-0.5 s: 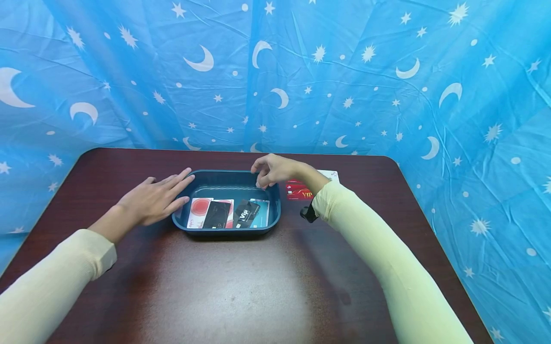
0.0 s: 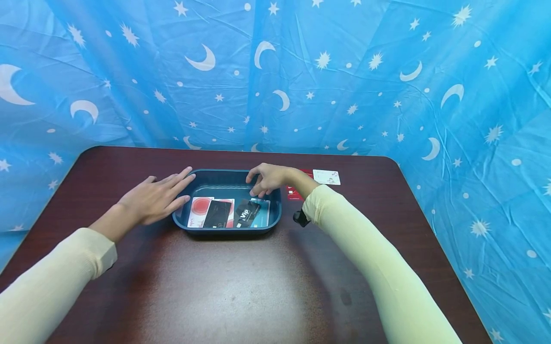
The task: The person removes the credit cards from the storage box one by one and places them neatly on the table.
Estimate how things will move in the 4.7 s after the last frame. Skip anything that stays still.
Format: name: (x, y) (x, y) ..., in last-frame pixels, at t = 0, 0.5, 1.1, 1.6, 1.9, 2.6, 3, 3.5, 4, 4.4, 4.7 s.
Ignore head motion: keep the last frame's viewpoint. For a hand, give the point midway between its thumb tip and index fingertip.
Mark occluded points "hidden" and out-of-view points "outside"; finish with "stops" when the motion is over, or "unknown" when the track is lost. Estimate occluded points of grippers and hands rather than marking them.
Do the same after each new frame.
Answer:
dark gray VIP card: (247, 213) (247, 213) (246, 211) (245, 211) (246, 212) (249, 206) (257, 197) (279, 179) (304, 173) (316, 176) (325, 182)
right hand: (241, 189) (238, 195) (233, 195) (237, 195) (239, 198) (247, 192) (256, 181) (284, 170) (309, 167) (321, 171) (330, 176)

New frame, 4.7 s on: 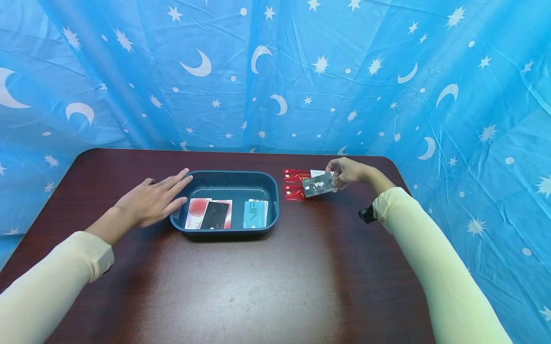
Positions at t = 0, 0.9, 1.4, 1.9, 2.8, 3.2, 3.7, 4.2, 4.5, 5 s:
dark gray VIP card: (319, 185) (333, 196) stops
right hand: (324, 180) (337, 192) (335, 193) (334, 194) (309, 176) (282, 173) (257, 173) (243, 184) (242, 192) (240, 198)

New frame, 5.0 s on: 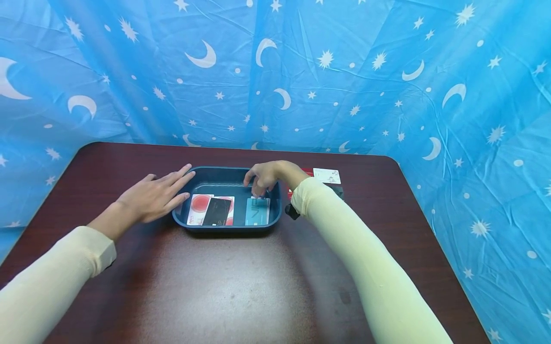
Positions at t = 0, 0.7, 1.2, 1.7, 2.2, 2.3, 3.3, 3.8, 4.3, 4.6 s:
right hand: (242, 192) (239, 196) (238, 199) (238, 201) (237, 200) (236, 200) (240, 199) (244, 199) (250, 197) (255, 189)

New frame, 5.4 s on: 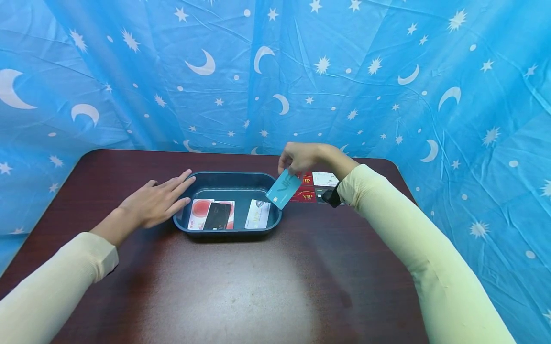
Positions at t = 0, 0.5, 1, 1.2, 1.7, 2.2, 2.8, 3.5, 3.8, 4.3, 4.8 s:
teal VIP card: (284, 189) (302, 185) (309, 196) (309, 199) (308, 205) (309, 210) (307, 212) stops
right hand: (279, 175) (303, 173) (310, 185) (310, 189) (310, 195) (311, 202) (311, 206) (309, 206) (309, 201) (291, 182) (267, 177)

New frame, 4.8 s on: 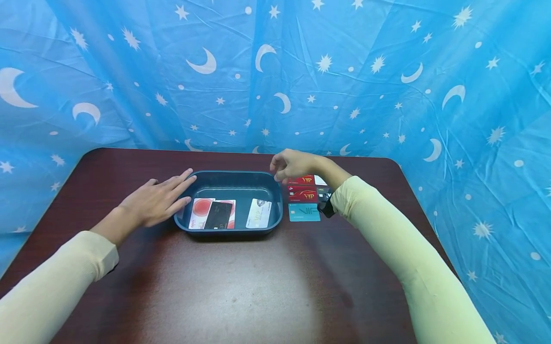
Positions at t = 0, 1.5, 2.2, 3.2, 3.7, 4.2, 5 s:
right hand: (268, 176) (244, 197) (242, 201) (239, 205) (240, 207) (239, 213) (242, 215)

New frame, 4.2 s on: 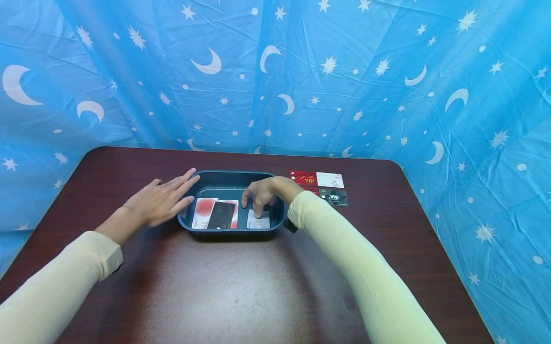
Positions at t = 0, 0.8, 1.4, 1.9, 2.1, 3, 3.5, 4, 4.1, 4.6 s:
white patterned card: (258, 219) (260, 218) (261, 215) (258, 210) (257, 205) (288, 185) (311, 190) (323, 198) (326, 200) (336, 206)
right hand: (242, 214) (246, 216) (250, 206) (251, 199) (253, 193) (289, 176) (312, 181) (323, 188) (325, 190) (336, 198)

